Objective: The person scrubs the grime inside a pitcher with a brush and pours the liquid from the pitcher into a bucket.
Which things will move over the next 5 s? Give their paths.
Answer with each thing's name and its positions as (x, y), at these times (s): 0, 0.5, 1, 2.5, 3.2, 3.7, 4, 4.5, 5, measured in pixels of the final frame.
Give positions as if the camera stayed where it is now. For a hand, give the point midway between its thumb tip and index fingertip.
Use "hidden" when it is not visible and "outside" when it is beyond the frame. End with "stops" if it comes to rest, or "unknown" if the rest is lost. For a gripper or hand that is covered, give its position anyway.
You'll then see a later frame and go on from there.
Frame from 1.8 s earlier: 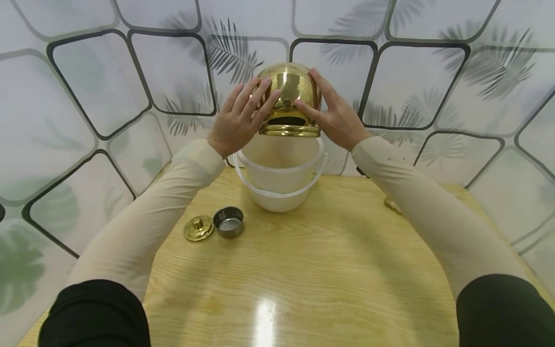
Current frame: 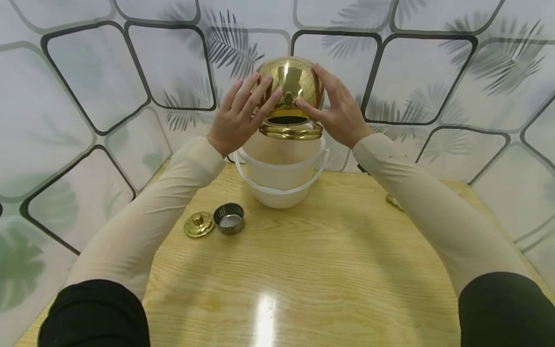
left hand: (268, 95) (269, 101) (268, 101) (266, 90) (267, 107) (266, 102) (265, 99) stops
right hand: (303, 101) (304, 107) (303, 107) (304, 94) (304, 110) (308, 99) (309, 95) (311, 90) (305, 96)

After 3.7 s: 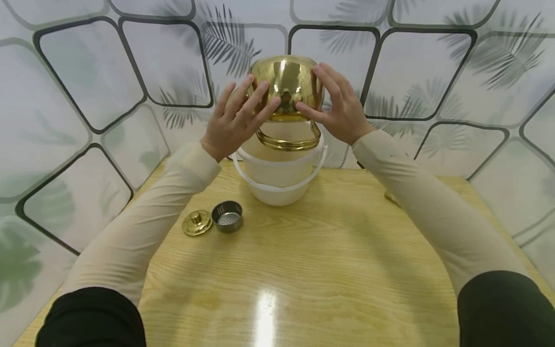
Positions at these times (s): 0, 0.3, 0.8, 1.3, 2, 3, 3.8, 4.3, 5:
gold metal kettle: (285, 90) (285, 87) (286, 84) (285, 87) (282, 103) (283, 114) (343, 146) (370, 182) (368, 202)
left hand: (263, 99) (262, 96) (261, 93) (264, 93) (265, 103) (268, 109) (327, 140) (356, 181) (356, 200)
right hand: (305, 95) (307, 91) (309, 87) (303, 92) (300, 101) (297, 110) (359, 142) (384, 173) (380, 191)

